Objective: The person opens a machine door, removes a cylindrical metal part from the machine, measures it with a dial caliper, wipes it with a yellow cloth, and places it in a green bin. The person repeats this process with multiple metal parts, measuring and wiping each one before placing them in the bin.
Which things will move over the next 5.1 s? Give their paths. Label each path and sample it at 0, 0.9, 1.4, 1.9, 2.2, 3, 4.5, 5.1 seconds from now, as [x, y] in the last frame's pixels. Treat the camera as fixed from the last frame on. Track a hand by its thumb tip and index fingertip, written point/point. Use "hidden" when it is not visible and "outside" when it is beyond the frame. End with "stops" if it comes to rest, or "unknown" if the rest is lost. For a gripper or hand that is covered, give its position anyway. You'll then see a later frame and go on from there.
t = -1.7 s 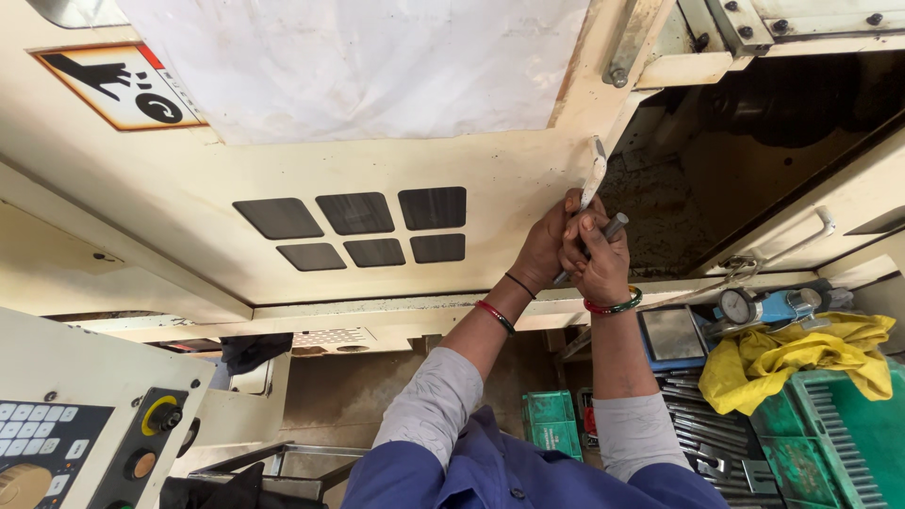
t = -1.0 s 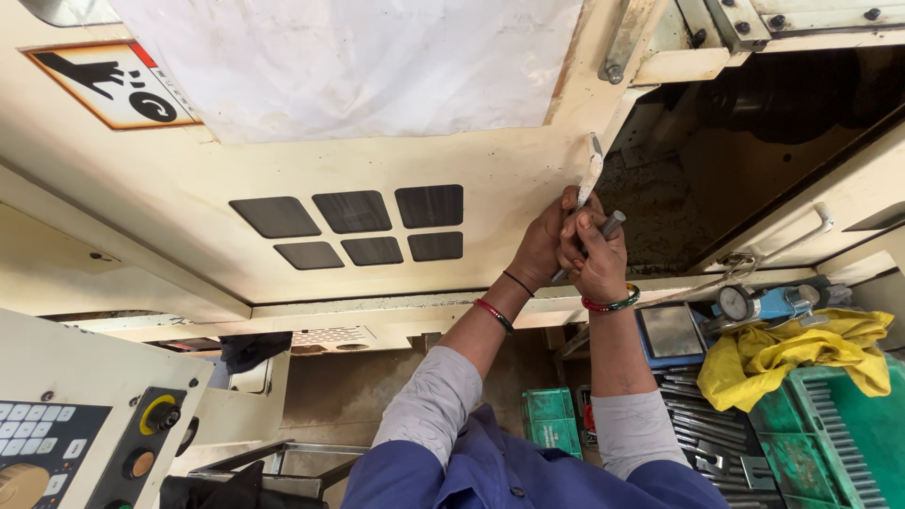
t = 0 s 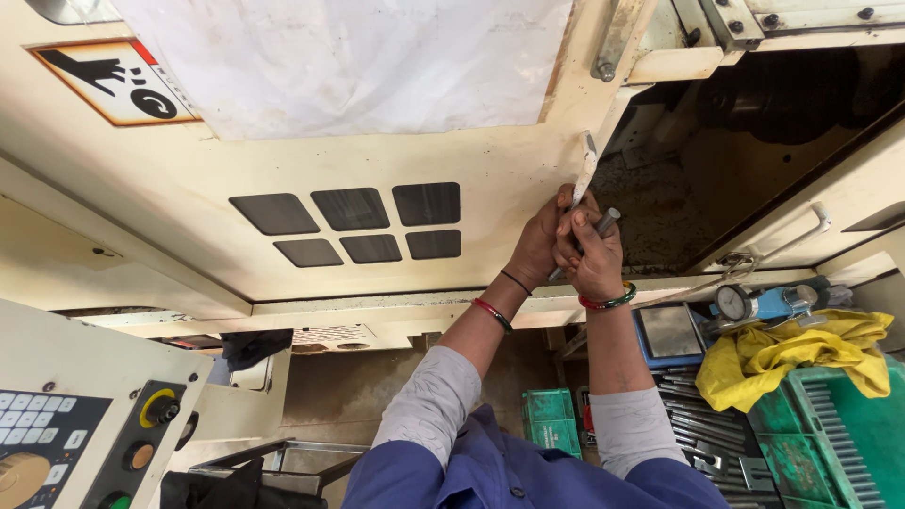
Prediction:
cream sliding machine door: [389, 154] [383, 152] [320, 156] [186, 180] [113, 196] [25, 202] [27, 215] [50, 209]
dull steel rod: [588, 240] [586, 243] [519, 252] [440, 234] [383, 198] [399, 127] [347, 123] [345, 122]
shiny machined steel rod: hidden hidden hidden hidden [349, 124] [373, 133] [348, 184] [353, 187]
left hand: [585, 227]/[579, 198] [559, 195]/[584, 200] [500, 205]/[498, 197] [337, 207]/[331, 207] [217, 218]/[242, 223] [155, 239]/[188, 248] [155, 241]/[182, 249] [159, 232]/[186, 239]
right hand: [583, 214]/[567, 234] [582, 212]/[578, 196] [501, 215]/[505, 175] [473, 186]/[459, 192] [395, 173]/[411, 161] [390, 107]/[414, 109] [338, 129]/[363, 106] [339, 135]/[361, 107]

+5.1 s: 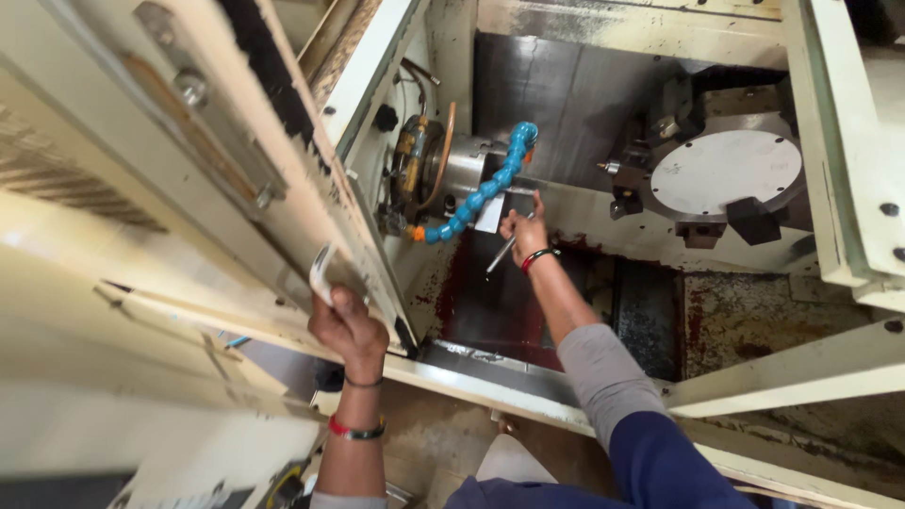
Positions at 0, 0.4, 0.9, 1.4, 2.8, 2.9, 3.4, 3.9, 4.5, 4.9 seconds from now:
cream sliding machine door: [233, 219] [286, 208] [348, 227] [412, 234] [593, 270] [622, 267] [666, 340] stops
shiny machined steel rod: [502, 253] [465, 325] hidden hidden outside outside outside outside outside outside
left hand: [339, 292]/[351, 293] [340, 265]/[351, 262] [367, 255]/[353, 237] [480, 281]/[464, 251] [853, 464]/[812, 384] [850, 493]/[805, 401] outside outside outside outside
right hand: [508, 200]/[536, 175] [442, 303]/[436, 290] outside outside outside outside outside outside outside outside

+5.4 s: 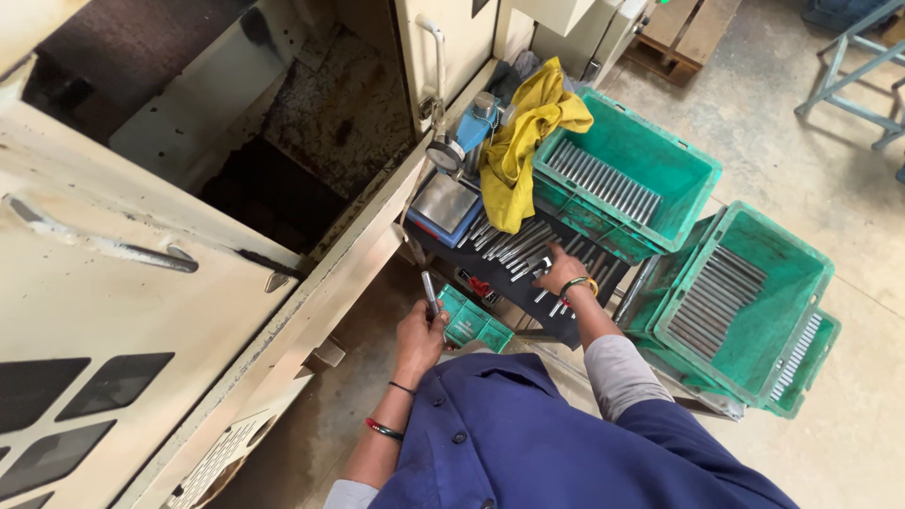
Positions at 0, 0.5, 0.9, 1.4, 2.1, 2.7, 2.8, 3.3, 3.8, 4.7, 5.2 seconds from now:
shiny machined steel rod: [431, 297] [435, 296] [423, 305] [322, 333] [297, 383] [330, 368] [337, 369] [368, 379] [384, 384] [312, 398] [249, 407]
notched steel snap gauge: [544, 266] [542, 257] [483, 305] [382, 356] [336, 369] [345, 371] [341, 375] [351, 404] [338, 400] [309, 391] [281, 384]
flat grey snap gauge: hidden hidden hidden hidden [361, 397] [375, 394] [372, 397] hidden hidden [335, 329] [352, 364]
left hand: [444, 313]/[439, 306] [448, 314]/[442, 305] [438, 313]/[432, 317] [342, 343]/[335, 346] [304, 402]/[288, 387] [329, 391]/[309, 381] [337, 392]/[319, 389] [370, 393]/[363, 395] [407, 401]/[382, 407] [330, 405]/[308, 411] [300, 382]/[283, 408]
right hand: [534, 278]/[546, 244] [535, 282]/[545, 245] [476, 305]/[472, 296] [363, 329]/[359, 344] [321, 331]/[333, 357] [330, 332]/[349, 356] [329, 340]/[350, 361] [333, 378]/[357, 392] [356, 364]/[388, 382] [338, 273]/[348, 317] [343, 319]/[330, 314]

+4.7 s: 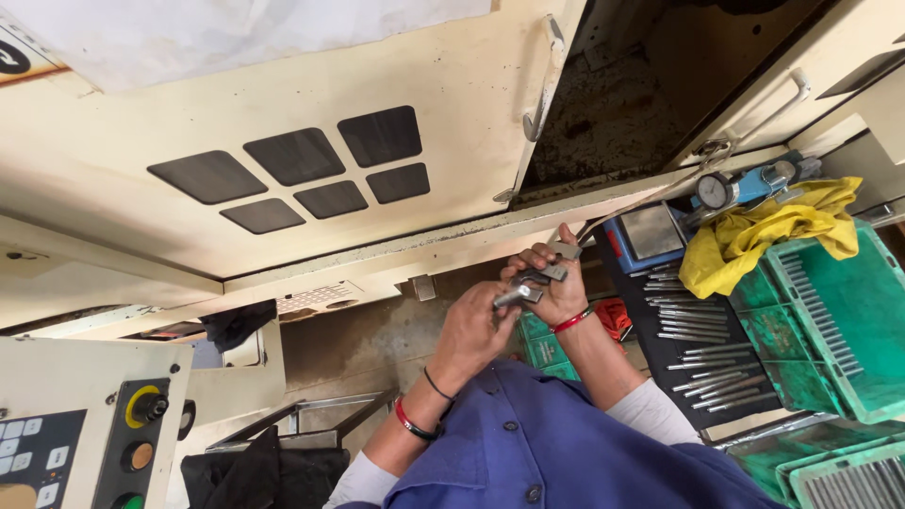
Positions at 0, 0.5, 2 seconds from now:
shiny machined steel rod: [511, 296] [452, 270] [538, 295]
notched steel snap gauge: [532, 286] [498, 268] hidden
flat grey snap gauge: [560, 260] [549, 293] [540, 305]
left hand: [517, 310]/[503, 302] [494, 281]/[472, 288] [520, 310]/[522, 289]
right hand: [568, 225]/[555, 262] [546, 261]/[536, 251] [539, 269]/[530, 299]

